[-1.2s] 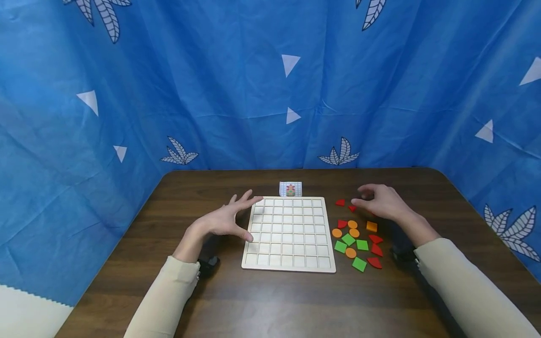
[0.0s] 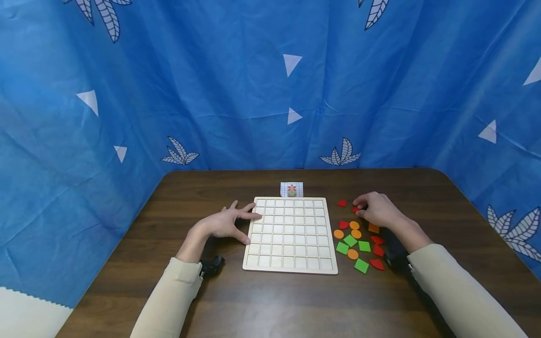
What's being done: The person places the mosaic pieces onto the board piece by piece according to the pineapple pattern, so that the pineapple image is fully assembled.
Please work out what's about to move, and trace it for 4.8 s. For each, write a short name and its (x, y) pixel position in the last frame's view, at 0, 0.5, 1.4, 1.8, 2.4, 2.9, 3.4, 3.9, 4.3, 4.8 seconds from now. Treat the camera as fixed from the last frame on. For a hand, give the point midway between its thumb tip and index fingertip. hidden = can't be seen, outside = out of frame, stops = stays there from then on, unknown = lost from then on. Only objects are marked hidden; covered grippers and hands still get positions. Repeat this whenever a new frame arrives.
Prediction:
small red triangle tile: (355, 209) (354, 210) (313, 200) (293, 206) (289, 211) stops
right hand: (357, 212) (356, 213) (314, 202) (295, 208) (292, 212) (291, 211) (292, 209) (315, 208) (338, 208) (366, 209)

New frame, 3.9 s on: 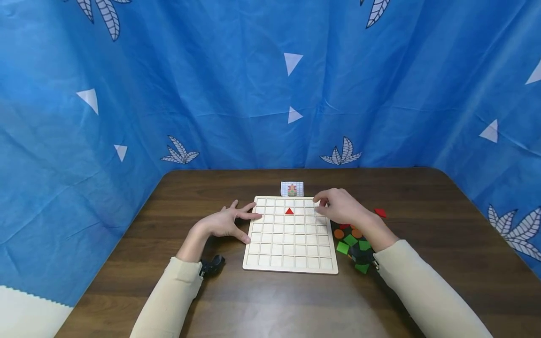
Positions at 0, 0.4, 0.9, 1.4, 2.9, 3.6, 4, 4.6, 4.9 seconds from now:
red quarter-circle tile: (380, 213) (380, 213) (380, 213) (380, 213) (354, 198) (295, 201) (282, 213) (280, 218) (279, 218)
right hand: (315, 207) (338, 207) (367, 208) (385, 213) (356, 201) (298, 205) (283, 216) (281, 221) (281, 220)

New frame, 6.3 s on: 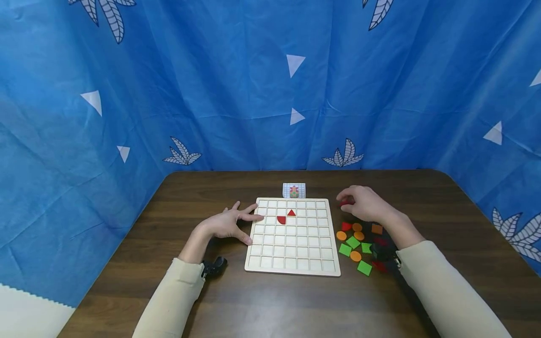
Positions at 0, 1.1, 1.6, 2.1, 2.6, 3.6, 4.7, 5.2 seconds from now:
orange square tile: (377, 228) (377, 228) (376, 226) (353, 211) (316, 208) (291, 220) stops
right hand: (341, 206) (375, 232) (376, 228) (353, 213) (317, 212) (292, 223) (338, 221) (365, 230)

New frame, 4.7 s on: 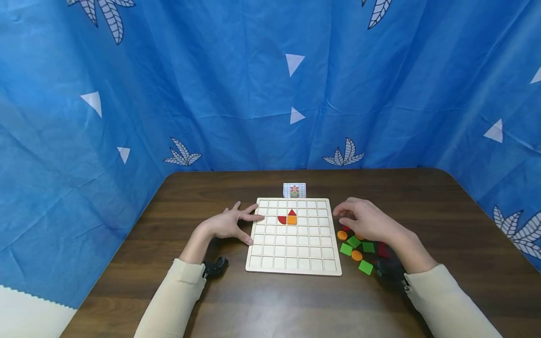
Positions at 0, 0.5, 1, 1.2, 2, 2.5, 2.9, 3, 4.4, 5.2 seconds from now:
red quarter-circle tile: (382, 241) (382, 241) (383, 242) (385, 242) (387, 237) (382, 241) (381, 239) (381, 239) (302, 218) (302, 219)
right hand: (338, 221) (366, 230) (381, 247) (382, 248) (387, 244) (382, 245) (379, 245) (379, 244) (300, 222) (305, 219)

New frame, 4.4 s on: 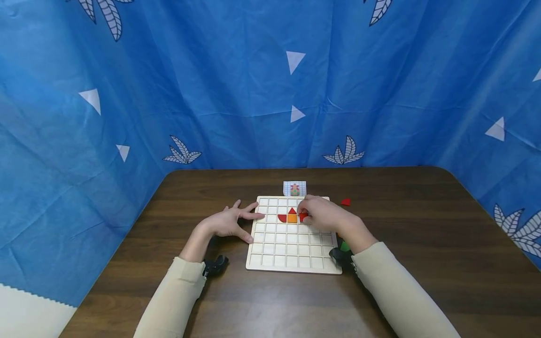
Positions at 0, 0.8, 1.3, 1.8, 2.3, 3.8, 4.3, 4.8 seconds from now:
red quarter-circle tile: (383, 251) (383, 251) (383, 251) (383, 251) (383, 251) (383, 250) (382, 247) (350, 224)
right hand: (301, 220) (305, 217) (337, 219) (356, 225) (367, 234) (382, 256) (382, 254) (350, 231)

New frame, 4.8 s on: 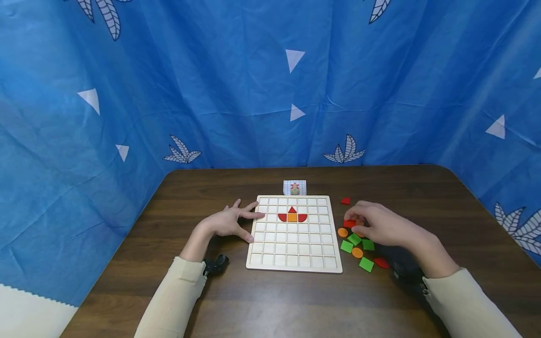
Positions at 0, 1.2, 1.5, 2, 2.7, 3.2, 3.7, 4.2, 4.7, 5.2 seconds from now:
red quarter-circle tile: (350, 223) (284, 226) stops
right hand: (350, 230) (282, 229) (281, 232) (281, 232) (283, 233) (301, 234) (328, 230) (357, 224) (363, 231) (351, 221)

